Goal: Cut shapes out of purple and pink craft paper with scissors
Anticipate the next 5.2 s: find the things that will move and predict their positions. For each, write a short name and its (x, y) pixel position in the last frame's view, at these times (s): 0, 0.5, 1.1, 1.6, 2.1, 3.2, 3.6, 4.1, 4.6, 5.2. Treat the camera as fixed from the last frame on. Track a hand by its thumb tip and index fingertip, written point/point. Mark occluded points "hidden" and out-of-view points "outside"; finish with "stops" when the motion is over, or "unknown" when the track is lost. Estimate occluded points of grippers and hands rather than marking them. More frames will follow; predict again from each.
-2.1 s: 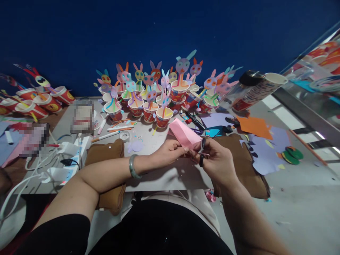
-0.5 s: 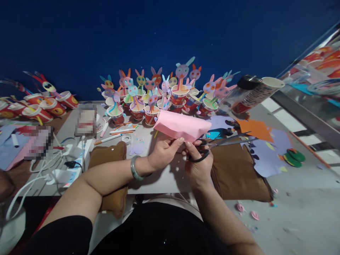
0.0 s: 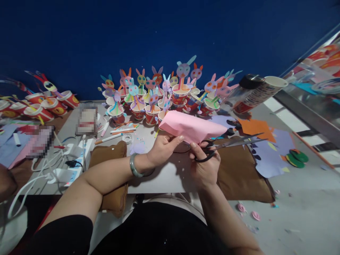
pink paper sheet: (190, 127) (203, 130) (205, 131) (191, 132) (187, 134) (187, 135) (182, 129) (183, 133) (198, 136) (193, 138)
black-handled scissors: (219, 146) (231, 150) (231, 150) (216, 151) (216, 153) (208, 151) (230, 165) (216, 154) (235, 156) (233, 155)
left hand: (187, 136)/(189, 137) (182, 130)/(181, 122) (183, 129)/(178, 129) (189, 137)/(189, 142) (192, 142)/(191, 149) (191, 148)/(187, 150) (187, 138)/(186, 140) (191, 143)/(191, 145) (185, 133)/(186, 132) (191, 139)/(192, 138)
right hand: (191, 142)/(200, 145) (204, 144)/(213, 149) (204, 145)/(213, 149) (195, 148)/(199, 153) (193, 151)/(204, 150) (187, 154)/(195, 153) (200, 155)/(209, 157) (191, 148)/(199, 153) (204, 148)/(213, 153) (201, 148)/(210, 153)

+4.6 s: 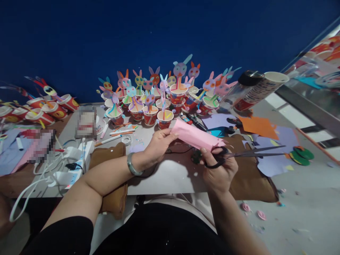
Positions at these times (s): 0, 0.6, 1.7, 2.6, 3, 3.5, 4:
pink paper sheet: (195, 136) (191, 138) (182, 134) (185, 133) stops
black-handled scissors: (234, 155) (232, 154) (237, 158) (193, 157) stops
left hand: (183, 133)/(184, 132) (188, 139)/(190, 138) (181, 135)/(183, 135) (183, 138)/(187, 142) stops
right hand: (202, 148)/(212, 153) (199, 148)/(209, 153) (206, 151)/(214, 155) (180, 163)/(180, 167) (182, 161)/(180, 169) (183, 161)/(182, 173) (182, 160)/(181, 176)

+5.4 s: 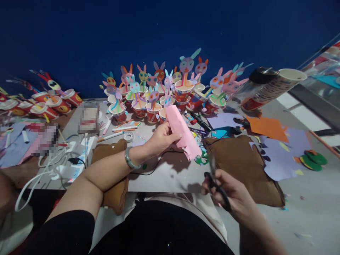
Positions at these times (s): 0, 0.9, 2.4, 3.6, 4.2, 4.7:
pink paper sheet: (183, 132) (183, 129) (185, 133) (185, 135) (186, 138) (187, 138)
black-handled scissors: (214, 177) (198, 173) (199, 169) (198, 168) stops
left hand: (186, 135)/(182, 128) (187, 133)/(183, 127) (193, 147)/(186, 138) (193, 149)/(187, 143) (195, 150)/(186, 148) (195, 155)/(186, 150)
right hand: (208, 190)/(206, 183) (201, 188)/(200, 186) (203, 183)/(197, 182) (200, 180)/(200, 182) (196, 182)/(199, 182) (198, 183)/(198, 182)

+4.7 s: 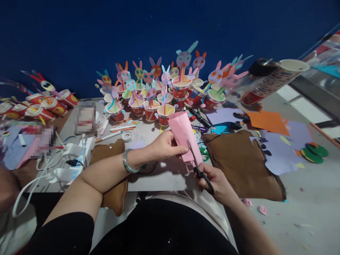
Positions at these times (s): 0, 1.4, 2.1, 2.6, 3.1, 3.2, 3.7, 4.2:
pink paper sheet: (185, 136) (190, 139) (195, 139) (196, 139) (198, 139) (199, 140) (203, 140) (202, 140)
left hand: (195, 152)/(185, 148) (192, 148)/(184, 143) (191, 151)/(184, 142) (192, 150)/(184, 141) (193, 142)/(184, 143) (193, 143)/(184, 144) (192, 149)/(184, 149) (191, 148)/(183, 149)
right hand: (199, 181)/(199, 180) (195, 179)/(200, 180) (196, 178)/(197, 178) (191, 177)/(199, 179) (191, 178)/(198, 178) (194, 179)/(197, 178) (196, 176)/(193, 174) (194, 175)/(193, 174)

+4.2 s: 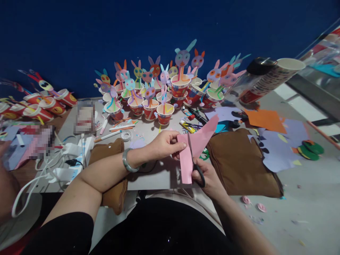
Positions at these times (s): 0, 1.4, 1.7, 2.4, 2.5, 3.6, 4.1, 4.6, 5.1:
pink paper sheet: (201, 139) (216, 148) (213, 146) (214, 146) (212, 146) (258, 127) (253, 124) stops
black-handled scissors: (193, 158) (265, 154) (250, 151) (280, 135) (251, 136) (298, 117) (194, 120) (216, 127) (189, 149)
pink paper strip: hidden (183, 152) (182, 152) (181, 150) (179, 148) (174, 137) (178, 142) (181, 138) (178, 135)
left hand: (190, 146)/(183, 147) (183, 141)/(181, 140) (183, 143)/(180, 140) (185, 144)/(181, 137) (184, 142)/(183, 138) (179, 129)/(179, 122) (182, 132)/(178, 123) (182, 136)/(181, 139) (177, 131)/(180, 130)
right hand: (193, 173)/(192, 173) (240, 155)/(246, 162) (229, 155)/(241, 155) (248, 141)/(263, 141) (237, 144)/(251, 143) (272, 121)/(280, 125) (181, 128)/(191, 123) (188, 130)/(200, 125) (179, 143)/(183, 143)

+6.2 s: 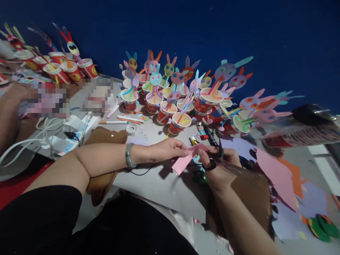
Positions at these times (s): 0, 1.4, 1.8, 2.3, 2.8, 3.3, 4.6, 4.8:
black-handled scissors: (222, 162) (213, 160) (213, 150) (219, 150) (219, 147) (213, 147) (218, 149) (217, 149)
pink paper strip: (185, 160) (183, 152) (181, 161) (186, 159) (193, 156) (193, 162) (191, 152) (191, 153)
left hand: (193, 154)/(188, 156) (187, 149)/(193, 147) (189, 155)/(193, 148) (196, 161)/(186, 158) (194, 164)/(190, 161) (193, 163)/(195, 163) (193, 143)/(189, 145) (194, 143)/(187, 149)
right hand: (199, 149)/(211, 152) (195, 152)/(207, 151) (189, 152)/(201, 150) (193, 149)/(204, 150) (195, 148)/(204, 148) (191, 153)/(197, 150) (191, 152)/(197, 156) (190, 153)/(196, 157)

